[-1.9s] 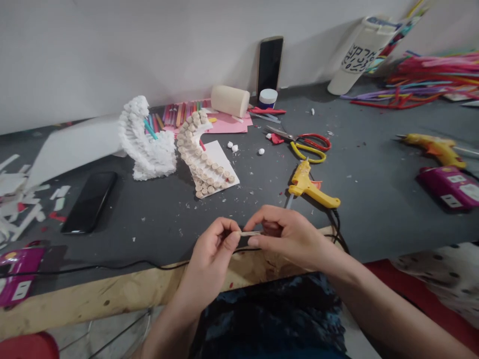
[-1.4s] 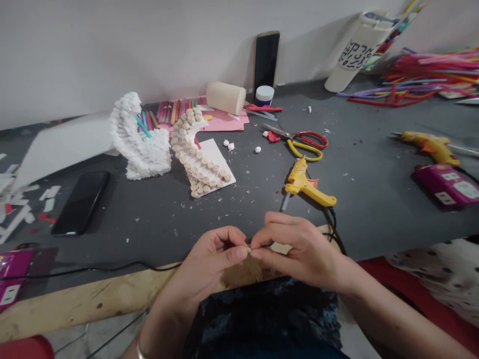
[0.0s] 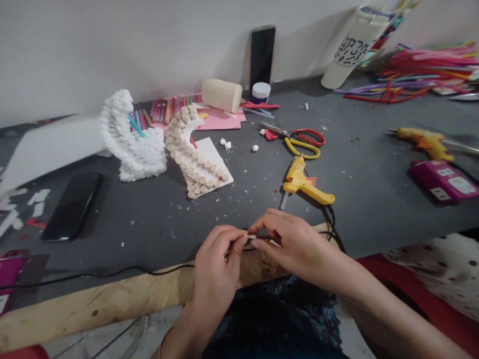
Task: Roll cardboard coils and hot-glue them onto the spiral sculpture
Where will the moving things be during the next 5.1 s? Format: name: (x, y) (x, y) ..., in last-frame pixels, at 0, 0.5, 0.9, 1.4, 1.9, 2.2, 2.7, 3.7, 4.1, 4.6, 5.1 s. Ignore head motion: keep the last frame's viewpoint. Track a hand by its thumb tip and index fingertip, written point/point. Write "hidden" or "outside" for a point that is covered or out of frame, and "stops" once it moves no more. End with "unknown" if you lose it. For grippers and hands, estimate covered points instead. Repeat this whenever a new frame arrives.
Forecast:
small beige cardboard strip coil: (250, 237) (249, 249) (247, 245) (235, 235) (235, 215) (224, 197) (215, 189) (217, 196) (214, 190) (216, 191) (217, 196)
left hand: (242, 238)/(248, 239) (246, 248)/(248, 261) (250, 245)/(243, 256) (233, 233)/(233, 238) (234, 213)/(232, 216) (224, 199)/(222, 199) (214, 189)/(214, 191) (221, 198)/(218, 200) (217, 191)/(217, 196) (217, 196)/(218, 185) (217, 197)/(217, 196)
right hand: (257, 238)/(253, 239) (251, 244)/(250, 242) (259, 242)/(252, 251) (242, 233)/(241, 240) (242, 214)/(241, 219) (231, 197)/(228, 202) (222, 188)/(219, 191) (221, 196)/(221, 194) (221, 190)/(217, 194) (221, 194)/(220, 196) (218, 198)/(218, 201)

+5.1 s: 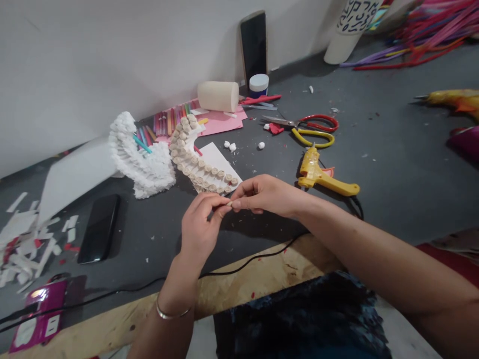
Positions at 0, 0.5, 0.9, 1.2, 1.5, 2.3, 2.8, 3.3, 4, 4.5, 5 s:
left hand: (230, 205)/(230, 203) (230, 204)/(227, 207) (230, 206)/(226, 208) (236, 212)/(243, 204) (235, 212)/(237, 209) (238, 213)/(239, 207) (235, 213)/(231, 212) (233, 208)/(227, 205) (233, 207)/(234, 208) (235, 208)/(235, 211) (238, 210)/(237, 201)
right hand: (231, 206)/(232, 207) (228, 206)/(236, 213) (230, 205)/(236, 209) (235, 212)/(242, 213) (233, 213)/(238, 216) (236, 209)/(237, 213) (238, 215)/(243, 218) (232, 206)/(231, 206) (233, 207)/(239, 212) (237, 211)/(246, 218) (234, 205)/(239, 207)

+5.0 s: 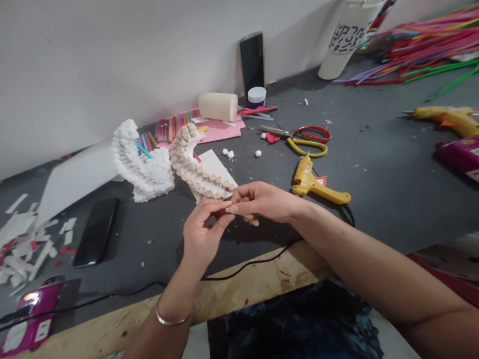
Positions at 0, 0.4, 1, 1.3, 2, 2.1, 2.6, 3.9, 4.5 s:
left hand: (233, 216)/(233, 207) (230, 216)/(231, 214) (235, 218)/(235, 210) (232, 217)/(233, 215) (233, 218)/(235, 216) (233, 220)/(237, 219) (235, 218)/(233, 214) stops
right hand: (229, 211)/(235, 213) (232, 217)/(233, 219) (231, 214)/(236, 217) (232, 219)/(234, 223) (232, 219)/(235, 222) (233, 221)/(236, 223) (231, 216)/(235, 219) (231, 217)/(235, 220) (230, 210)/(236, 220)

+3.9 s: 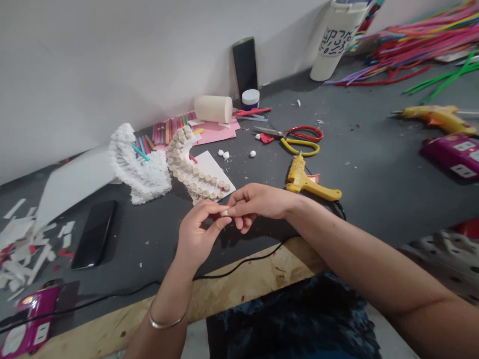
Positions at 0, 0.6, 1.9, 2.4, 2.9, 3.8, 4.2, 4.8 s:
small beige cardboard strip coil: (225, 212) (226, 215) (225, 207) (222, 202) (218, 201) (216, 203) (216, 203) (212, 201)
yellow hot glue gun: (302, 177) (302, 177) (302, 177) (302, 177) (302, 177) (302, 177) (299, 178) (309, 161)
left hand: (230, 216)/(230, 212) (224, 216)/(228, 213) (224, 213)/(227, 217) (219, 209)/(224, 208) (218, 208)/(219, 196) (219, 206)/(219, 199) (217, 204)/(219, 199) (212, 204)/(216, 200)
right hand: (225, 215)/(229, 218) (224, 208)/(231, 218) (231, 209)/(229, 209) (227, 203)/(227, 201) (223, 200)/(221, 196) (223, 200)/(221, 201) (299, 191)/(301, 174) (293, 177)/(286, 181)

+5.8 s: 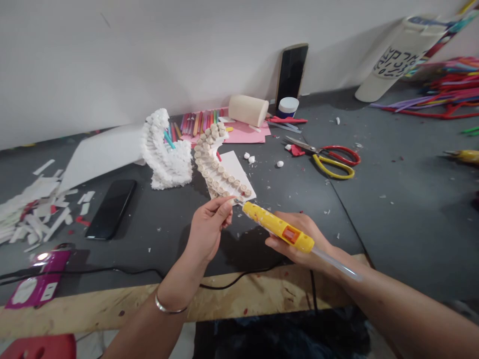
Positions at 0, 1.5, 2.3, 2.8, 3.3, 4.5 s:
small beige cardboard strip coil: (232, 200) (232, 201) (231, 203) (230, 204) (227, 207) (239, 224)
yellow hot glue gun: (278, 227) (278, 229) (283, 227) (307, 190) (310, 187) (302, 185)
left hand: (234, 203)/(234, 199) (231, 201)/(233, 200) (230, 203)/(234, 209) (228, 206)/(235, 209) (224, 208)/(228, 215) (247, 229)/(242, 224)
right hand: (263, 236)/(281, 239) (262, 234)/(283, 239) (268, 230)/(286, 240) (291, 203)/(305, 204) (300, 198)/(319, 198) (304, 192)/(313, 174)

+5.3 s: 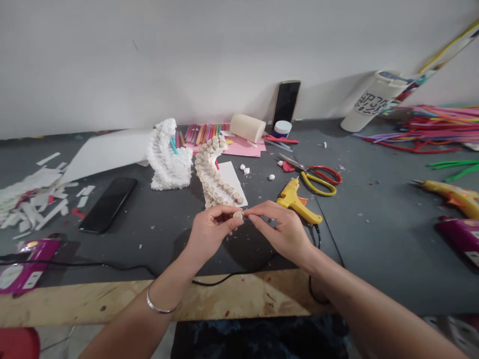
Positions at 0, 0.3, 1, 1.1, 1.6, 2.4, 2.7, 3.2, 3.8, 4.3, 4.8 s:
small beige cardboard strip coil: (238, 215) (239, 217) (240, 219) (240, 219) (240, 222) (239, 224) (238, 221) (217, 200) (222, 207) (226, 211) (226, 210)
yellow hot glue gun: (293, 199) (293, 199) (293, 199) (293, 199) (293, 199) (293, 199) (293, 199) (291, 195) (285, 210) (269, 232) (269, 235)
left hand: (245, 219)/(242, 213) (244, 221)/(243, 215) (245, 221)/(243, 218) (245, 221)/(243, 218) (245, 224)/(243, 221) (241, 227)/(243, 222) (241, 224)/(241, 219) (220, 202)/(218, 201) (221, 204)/(223, 207) (224, 210)/(224, 209) (224, 210)/(224, 209)
right hand: (254, 215)/(244, 217) (253, 219)/(243, 220) (252, 221)/(244, 223) (252, 221)/(244, 223) (251, 223)/(244, 225) (250, 225)/(243, 227) (253, 223)/(246, 224) (287, 207)/(296, 198) (274, 221)/(275, 225) (253, 238)/(273, 246) (252, 240)/(271, 247)

